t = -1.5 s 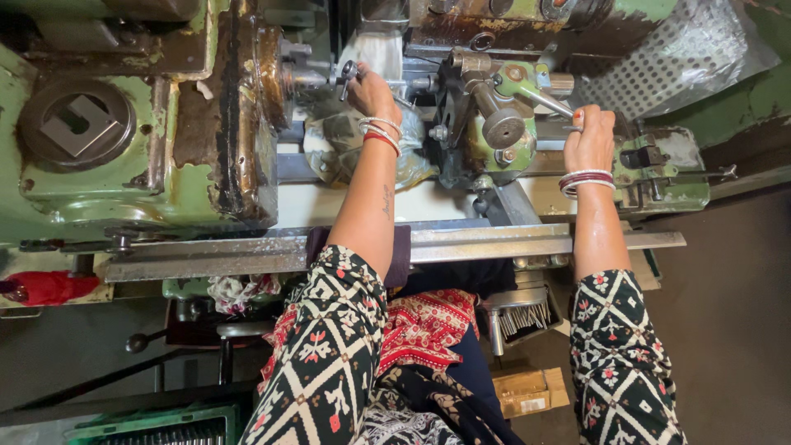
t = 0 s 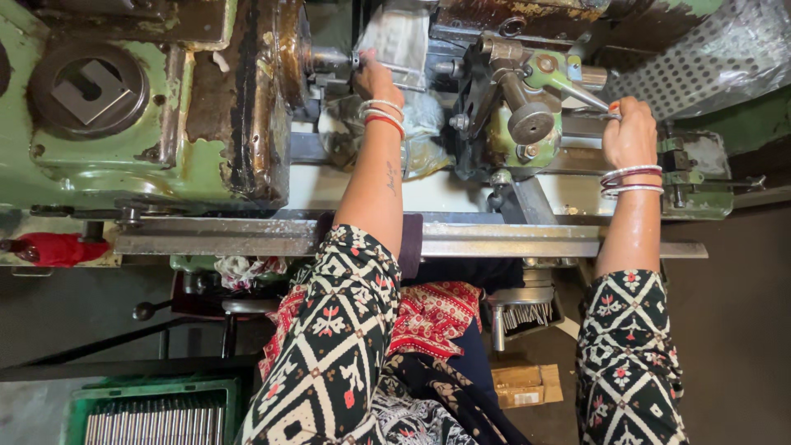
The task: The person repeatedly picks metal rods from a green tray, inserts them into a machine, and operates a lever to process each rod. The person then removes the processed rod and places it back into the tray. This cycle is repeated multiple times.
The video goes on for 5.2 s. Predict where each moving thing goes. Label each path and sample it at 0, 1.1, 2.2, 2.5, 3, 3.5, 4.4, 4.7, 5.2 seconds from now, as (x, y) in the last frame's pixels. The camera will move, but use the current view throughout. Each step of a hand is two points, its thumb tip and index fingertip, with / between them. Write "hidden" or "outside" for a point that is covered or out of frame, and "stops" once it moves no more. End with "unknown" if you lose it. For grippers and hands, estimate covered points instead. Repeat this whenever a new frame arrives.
metal rod: (395, 68) (406, 96) (176, 396) (173, 409) (191, 379) (209, 378) hidden hidden hidden
small steel ring clamp: hidden hidden (180, 376) (188, 373) (199, 367) (210, 361) (253, 303) (245, 313) (254, 317)
left hand: (359, 37)/(372, 43) (424, 84)/(413, 85) (193, 373)/(168, 371) (187, 387)/(162, 383) (204, 371)/(176, 361) (199, 387)/(200, 379) outside outside outside
right hand: (617, 118)/(615, 107) (782, 239)/(767, 227) (240, 346)/(246, 349) (213, 348)/(219, 354) (228, 346)/(228, 354) (238, 345)/(240, 348) (276, 305)/(275, 313) (269, 312)/(267, 320) (273, 316)/(286, 323)

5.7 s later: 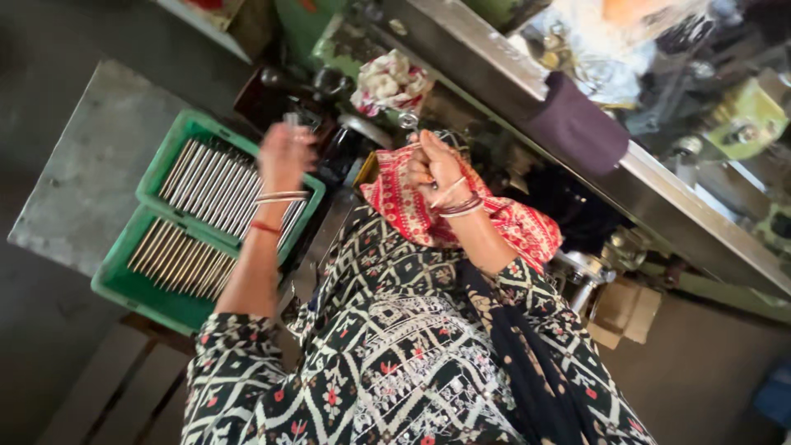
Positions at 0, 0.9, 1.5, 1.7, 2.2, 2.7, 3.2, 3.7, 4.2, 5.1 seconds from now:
metal rod: (293, 130) (414, 139) (427, 160) (427, 149) (515, 123) (721, 2) outside stops
small steel ring clamp: (409, 121) (443, 136) (435, 185) (451, 179) (532, 166) outside outside outside outside outside
left hand: (298, 135)/(301, 139) (436, 132)/(434, 117) (463, 171)/(449, 169) (468, 177)/(453, 170) (578, 148)/(536, 146) outside outside outside outside outside
right hand: (425, 132)/(417, 142) (457, 136)/(451, 146) (442, 171)/(450, 208) (449, 163)/(449, 202) (619, 208)/(609, 205) outside outside outside outside outside

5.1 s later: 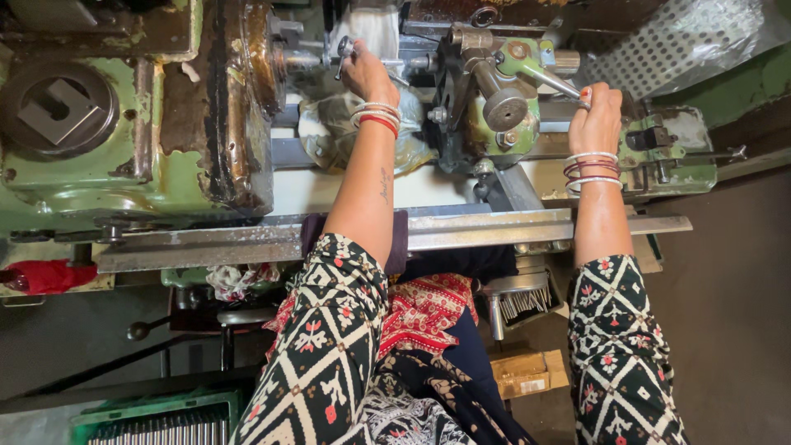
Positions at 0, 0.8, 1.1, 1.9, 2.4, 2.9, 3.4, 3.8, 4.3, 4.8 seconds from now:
steel lever with black knob: (551, 80) (549, 84) (554, 78) (558, 79) (542, 90) (539, 92) (554, 88) stops
metal rod: (376, 62) (373, 64) (370, 81) (368, 83) (368, 73) (372, 74) (374, 73) (406, 91) (260, 176) (152, 438)
metal rod: (381, 72) (365, 76) (365, 62) (357, 71) (359, 63) (360, 65) (365, 66) (367, 69) (367, 69) hidden
small steel ring clamp: (346, 48) (336, 52) (334, 53) (328, 63) (322, 63) (322, 63) (324, 65) (329, 69) (329, 69) hidden
small steel ring clamp: (326, 59) hidden hidden hidden hidden hidden hidden hidden (265, 135) (168, 387)
left hand: (352, 34)/(361, 42) (335, 28)/(341, 38) (339, 29)/(346, 38) (330, 43)/(342, 53) (327, 36)/(336, 43) (324, 39)/(336, 42) (328, 38)/(339, 42) (419, 74)/(410, 72) (272, 160)/(241, 145) (178, 384)/(156, 384)
right hand: (586, 99)/(587, 91) (579, 107)/(581, 102) (588, 89)/(589, 84) (588, 90)/(588, 84) (568, 120)/(576, 110) (571, 124)/(575, 113) (605, 107)/(606, 85) (729, 228)/(723, 223) (558, 271)/(560, 259) (235, 352)/(237, 353)

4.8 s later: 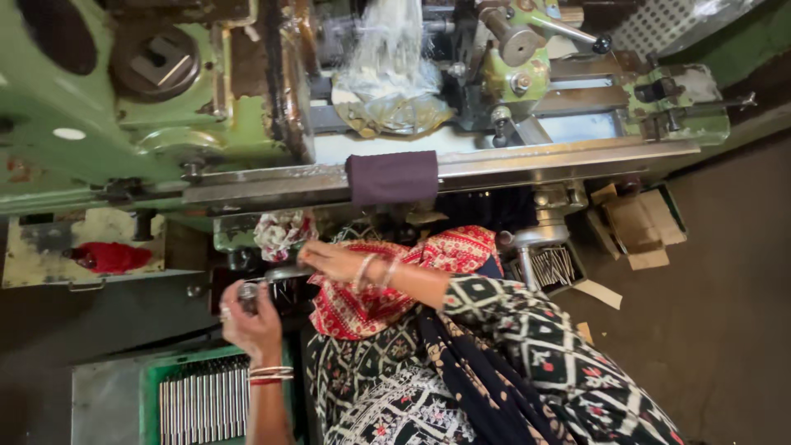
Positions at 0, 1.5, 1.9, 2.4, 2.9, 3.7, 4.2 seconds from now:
metal rod: (250, 309) (145, 412) (135, 438) (151, 432) hidden hidden hidden
small steel ring clamp: (248, 293) (322, 239) (307, 243) (306, 245) (309, 244) (320, 238) hidden
left hand: (260, 284)/(243, 284) (145, 405)/(135, 388) (135, 442)/(118, 429) (146, 422)/(139, 415) outside outside outside
right hand: (303, 260)/(304, 265) (315, 247)/(318, 253) (319, 242)/(323, 245) (320, 242)/(322, 248) (322, 244)/(325, 246) (325, 245)/(333, 248) (320, 254)/(328, 259)

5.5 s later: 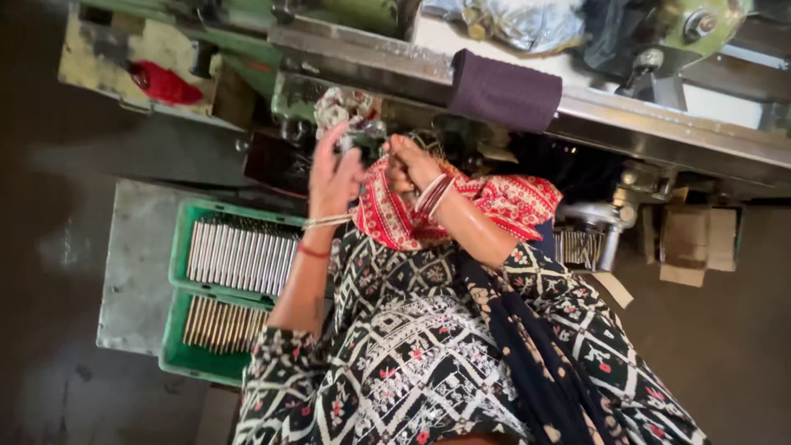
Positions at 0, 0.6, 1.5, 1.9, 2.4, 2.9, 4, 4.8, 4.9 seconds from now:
metal rod: (344, 167) (376, 184) (399, 164) outside outside outside outside outside outside
small steel ring clamp: (371, 131) (386, 136) (451, 181) outside outside outside outside outside outside
left hand: (351, 159)/(342, 132) (385, 141)/(383, 125) (463, 192)/(455, 183) outside outside outside outside outside outside
right hand: (395, 142)/(391, 152) (419, 130)/(415, 142) (449, 174)/(449, 200) (758, 4)/(763, 3) (790, 3)/outside outside outside outside outside

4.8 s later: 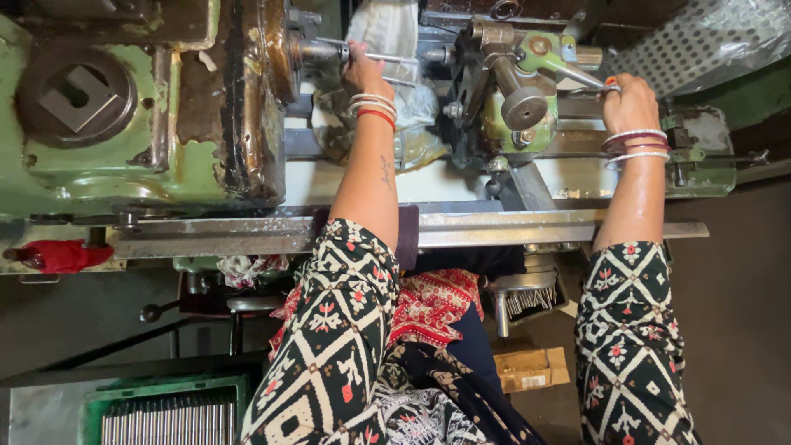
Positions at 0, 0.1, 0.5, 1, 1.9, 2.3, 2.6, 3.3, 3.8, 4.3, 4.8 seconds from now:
metal rod: (386, 78) (385, 77) (379, 77) (383, 73) (165, 347) (204, 351) (232, 365) (107, 425) hidden hidden hidden
small steel ring clamp: hidden hidden hidden hidden (159, 334) (213, 321) (255, 345) (283, 287) (288, 271) (282, 273) (285, 282)
left hand: (343, 29)/(361, 31) (340, 26)/(360, 29) (334, 25)/(351, 27) (408, 47)/(397, 56) (177, 321)/(154, 326) (219, 335)/(192, 331) (254, 362)/(241, 351) (109, 418)/(100, 396) outside outside outside
right hand: (613, 85)/(609, 85) (610, 87)/(608, 86) (601, 109)/(601, 91) (670, 242)/(692, 232) (301, 319)/(306, 311) (236, 307)/(243, 319) (272, 331)/(277, 342) (307, 277)/(306, 284) (312, 265)/(313, 266) (308, 264)/(308, 268) (308, 273)/(307, 273)

